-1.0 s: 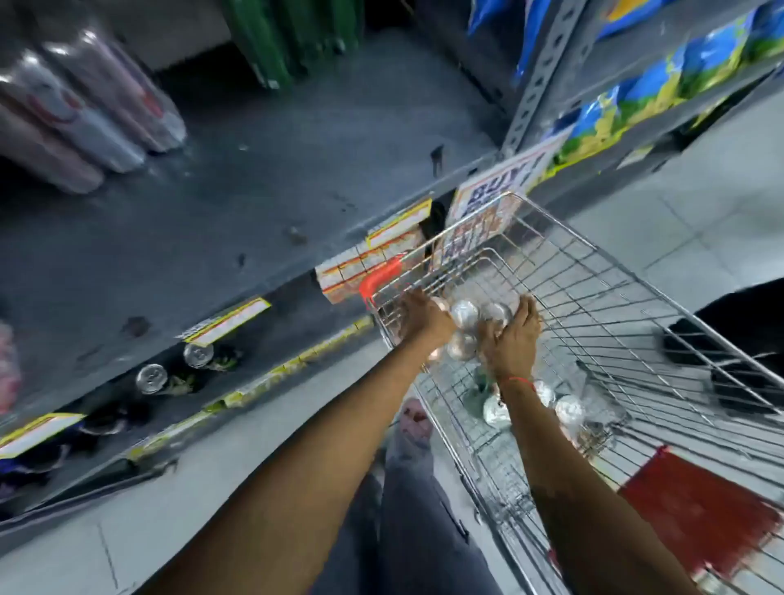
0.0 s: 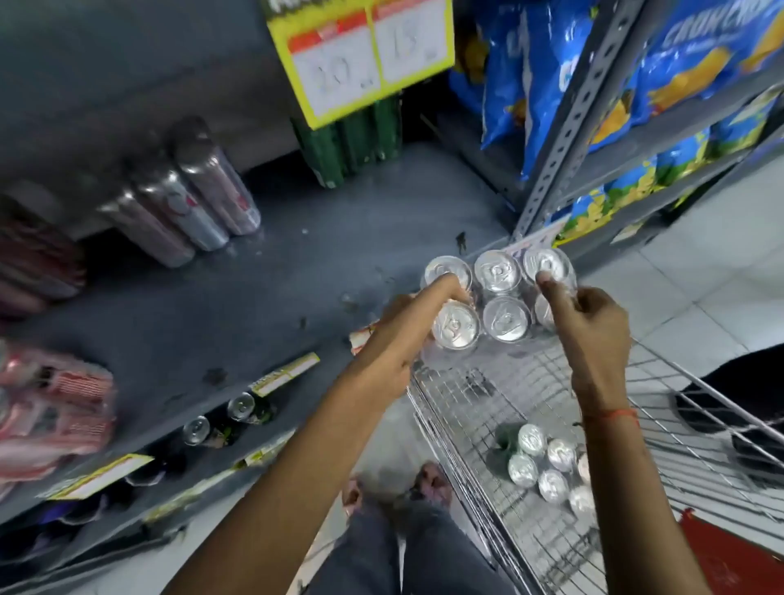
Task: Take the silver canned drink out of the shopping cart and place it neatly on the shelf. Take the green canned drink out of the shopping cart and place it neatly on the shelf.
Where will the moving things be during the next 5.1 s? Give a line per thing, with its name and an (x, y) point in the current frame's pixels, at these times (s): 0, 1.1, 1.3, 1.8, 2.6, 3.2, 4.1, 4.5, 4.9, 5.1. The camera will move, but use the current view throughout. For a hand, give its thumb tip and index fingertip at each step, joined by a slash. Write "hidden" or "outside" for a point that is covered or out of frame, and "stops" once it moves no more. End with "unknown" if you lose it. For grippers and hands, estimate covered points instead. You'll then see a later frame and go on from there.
six-pack of silver cans: (496, 304) (247, 292) (239, 297) (220, 306) stops
six-pack of green cans: (548, 470) (548, 470) (548, 470) (548, 470) (559, 467) (558, 446) (419, 209) (405, 193) (410, 199) (421, 198)
left hand: (471, 290)/(460, 310) (86, 290)/(109, 307) (85, 292)/(114, 309) (279, 343)/(227, 297) (542, 482)/(525, 456) (542, 464)/(530, 453) (397, 230)/(399, 244) (387, 211)/(382, 230) (417, 259)/(376, 254) (419, 258)/(385, 258)
right hand: (544, 273)/(567, 316) (195, 180)/(231, 256) (196, 201)/(215, 254) (312, 287)/(307, 264) (569, 488)/(598, 503) (590, 430)/(589, 456) (470, 146)/(468, 172) (462, 100)/(459, 142) (475, 164)/(447, 178) (488, 170)/(461, 185)

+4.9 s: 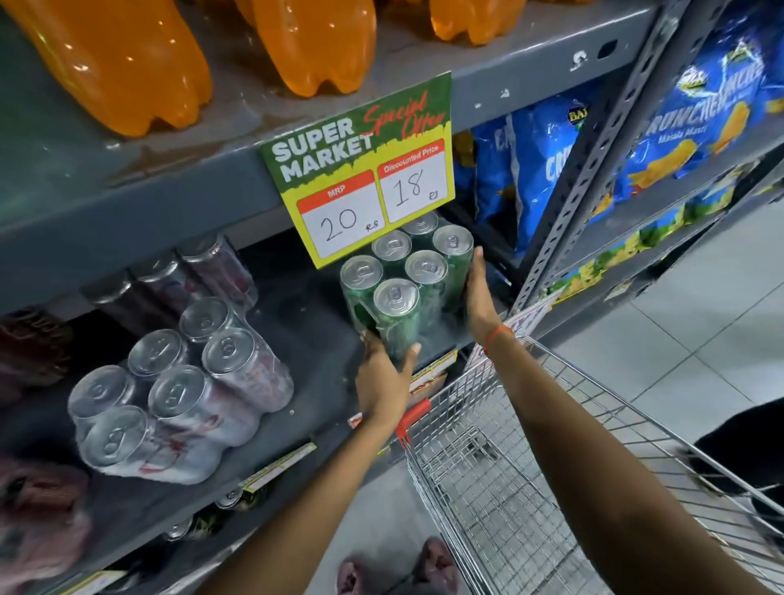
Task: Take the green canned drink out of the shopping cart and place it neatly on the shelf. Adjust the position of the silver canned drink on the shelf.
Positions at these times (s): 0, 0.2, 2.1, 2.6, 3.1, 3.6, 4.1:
six-pack of silver cans: (179, 393) (179, 393) (179, 393) (179, 393) (238, 362) (259, 363) (266, 361)
six-pack of green cans: (408, 282) (419, 282) (430, 281) stops
left hand: (417, 342)/(375, 333) (419, 341)/(384, 338) (422, 344)/(401, 348) (227, 402)/(171, 369) (202, 459)/(154, 445) (206, 467)/(159, 441) (206, 467)/(162, 437)
right hand: (471, 248)/(443, 256) (484, 256)/(457, 263) (491, 282)/(485, 288) (317, 334)/(335, 288) (233, 393)/(261, 383) (252, 408)/(280, 395) (246, 411)/(281, 400)

